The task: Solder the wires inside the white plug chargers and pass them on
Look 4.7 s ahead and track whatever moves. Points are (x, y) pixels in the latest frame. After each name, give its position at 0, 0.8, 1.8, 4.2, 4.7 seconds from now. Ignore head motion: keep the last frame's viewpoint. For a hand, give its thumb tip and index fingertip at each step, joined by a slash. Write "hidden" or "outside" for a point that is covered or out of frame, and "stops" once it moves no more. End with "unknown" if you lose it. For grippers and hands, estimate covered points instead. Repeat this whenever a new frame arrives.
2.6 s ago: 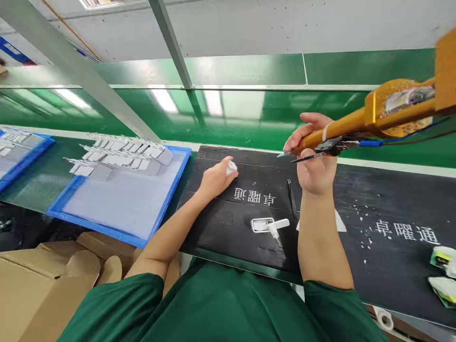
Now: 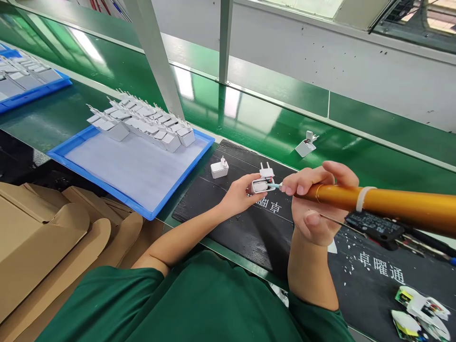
orange dispenser pen with blue tip: (381, 202) (381, 201) (383, 180) hidden (340, 157)
white plug charger: (261, 183) (252, 189) (256, 181) (123, 130) hidden
left hand: (266, 194)/(266, 178) (255, 199)/(255, 187) (251, 187)/(261, 175) (138, 137)/(121, 116) (223, 110)/(208, 84)
right hand: (307, 214)/(330, 165) (356, 225)/(330, 164) (327, 190)/(342, 149) unknown

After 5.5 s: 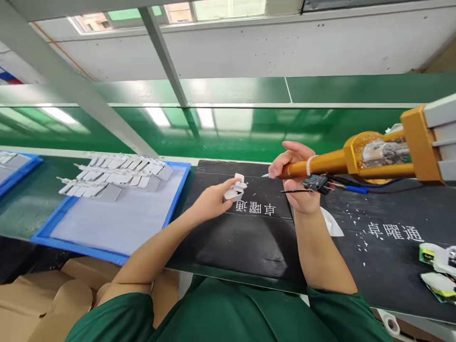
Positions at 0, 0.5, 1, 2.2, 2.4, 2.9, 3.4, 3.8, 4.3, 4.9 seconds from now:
orange dispenser pen with blue tip: (328, 162) (324, 190) (300, 213) (288, 243) (289, 246) (274, 248) (282, 215) (299, 174) (313, 166) (315, 165)
white plug charger: (234, 189) (233, 201) (223, 204) (238, 208) (238, 208) (241, 212) (230, 199) (235, 200) (236, 195) (237, 194)
left hand: (229, 199)/(239, 179) (242, 205)/(241, 192) (245, 206)/(241, 190) (255, 212)/(251, 194) (255, 212)/(253, 194) (257, 217)/(255, 197) (242, 204)/(240, 188) (241, 208)/(240, 193) (233, 200)/(234, 191) (232, 198)/(236, 192)
right hand: (285, 185)/(287, 144) (286, 225)/(278, 162) (264, 234)/(272, 172) (262, 264)/(257, 203) (262, 269)/(257, 207) (264, 279)/(248, 213) (276, 231)/(262, 188) (282, 185)/(286, 151) (292, 179)/(296, 145) (292, 176)/(297, 144)

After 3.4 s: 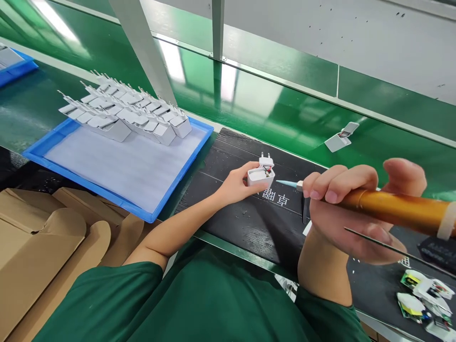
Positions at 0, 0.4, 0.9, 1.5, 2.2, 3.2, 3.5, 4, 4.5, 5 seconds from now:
orange dispenser pen with blue tip: (420, 212) (403, 169) (417, 165) (420, 165) (430, 166) (449, 166) (448, 166) (439, 166) (404, 172) (394, 169)
white plug charger: (261, 176) (257, 179) (258, 175) (258, 174) (257, 176) (263, 167) (257, 168) (259, 169) (252, 166) (187, 121)
left hand: (266, 186)/(266, 169) (258, 189)/(260, 174) (251, 179)/(255, 170) (251, 176)/(256, 172) (255, 171)/(259, 156) (262, 170)/(271, 161) (264, 171)/(261, 165) (259, 176)/(256, 160) (254, 173)/(251, 157) (179, 100)/(186, 113)
right hand: (377, 228)/(397, 168) (362, 177)/(394, 135) (369, 173)/(398, 134) (370, 170)/(402, 133) (369, 170)/(402, 135) (371, 169)/(397, 135) (371, 168)/(397, 134) (367, 169)/(402, 134) (361, 171)/(392, 134) (360, 171)/(395, 133)

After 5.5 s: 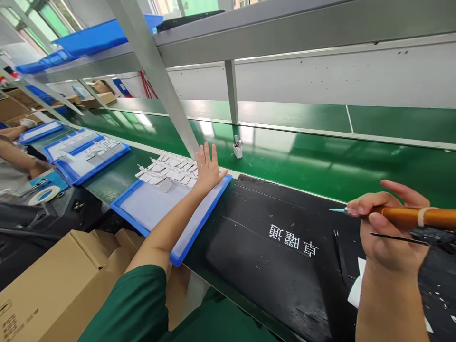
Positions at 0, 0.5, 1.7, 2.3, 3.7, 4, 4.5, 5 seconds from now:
orange dispenser pen with blue tip: (420, 218) outside (431, 230) (402, 240) (397, 267) (406, 262) (419, 219) (436, 213)
white plug charger: (238, 149) (247, 143) (290, 210) (293, 214) (301, 227) (292, 211) (280, 208) (281, 210)
left hand: (228, 168)/(215, 144) (245, 147)/(234, 128) (288, 218)/(290, 206) (298, 225)/(297, 209) (310, 238)/(309, 216) (300, 223)/(296, 206) (286, 207)/(282, 204) (289, 207)/(284, 207)
right hand: (364, 209)/(385, 182) (375, 205)/(390, 179) (378, 242)/(381, 189) (349, 243)/(364, 203) (350, 270)/(353, 224) (416, 301)/(364, 218) (374, 230)/(389, 186) (387, 220)/(401, 175)

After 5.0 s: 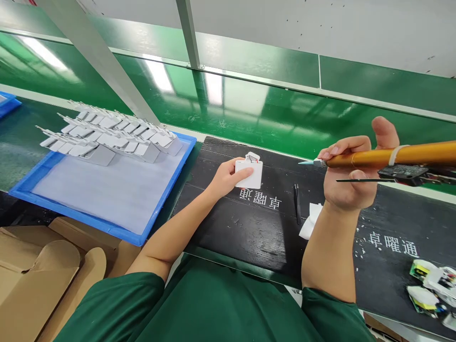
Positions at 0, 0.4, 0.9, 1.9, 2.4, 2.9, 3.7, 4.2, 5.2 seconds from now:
orange dispenser pen with blue tip: (403, 157) (421, 146) (451, 177) (451, 168) stops
white plug charger: (249, 173) (253, 176) (261, 190) (265, 201) (264, 206) (265, 203) (268, 206) (266, 204) (269, 202)
black tweezers: (296, 203) (296, 203) (296, 203) (311, 216) (300, 226) (287, 221) (295, 216) (291, 211) (310, 221)
left hand: (257, 168)/(252, 169) (260, 175)/(256, 173) (268, 188)/(266, 187) (271, 202)/(267, 200) (276, 210)/(263, 207) (274, 209)/(266, 205) (278, 210)/(267, 206) (276, 207)/(265, 206) (277, 207)/(272, 198)
right hand: (355, 170)/(373, 120) (407, 154)/(382, 132) (410, 197)/(428, 183) (299, 209)/(303, 194) (283, 214)/(276, 205) (276, 208)/(269, 202) (281, 205)/(276, 201) (278, 202)/(275, 196) (290, 208)/(291, 201)

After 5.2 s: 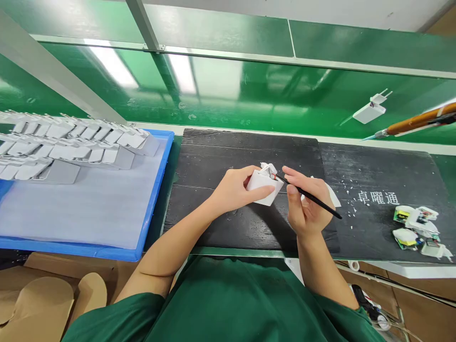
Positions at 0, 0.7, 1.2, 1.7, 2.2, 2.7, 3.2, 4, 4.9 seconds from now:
white plug charger: (264, 185) (264, 187) (266, 188) (267, 171) (263, 163) (269, 167) (267, 175) (246, 160) (110, 166)
black tweezers: (309, 196) (297, 196) (311, 199) (298, 194) (281, 193) (277, 195) stops
left hand: (274, 188)/(267, 181) (274, 189)/(265, 186) (273, 190)/(268, 183) (257, 173)/(274, 166) (267, 177)/(259, 154) (254, 171)/(262, 149) (260, 175)/(267, 163) (248, 153)/(235, 155) (121, 173)/(110, 180)
right hand: (287, 186)/(287, 179) (277, 186)/(276, 180) (291, 189)/(292, 183) (289, 185)/(285, 176) (288, 187)/(276, 178) (284, 169)/(288, 153) (274, 177)/(282, 167) (287, 165)/(277, 154) unknown

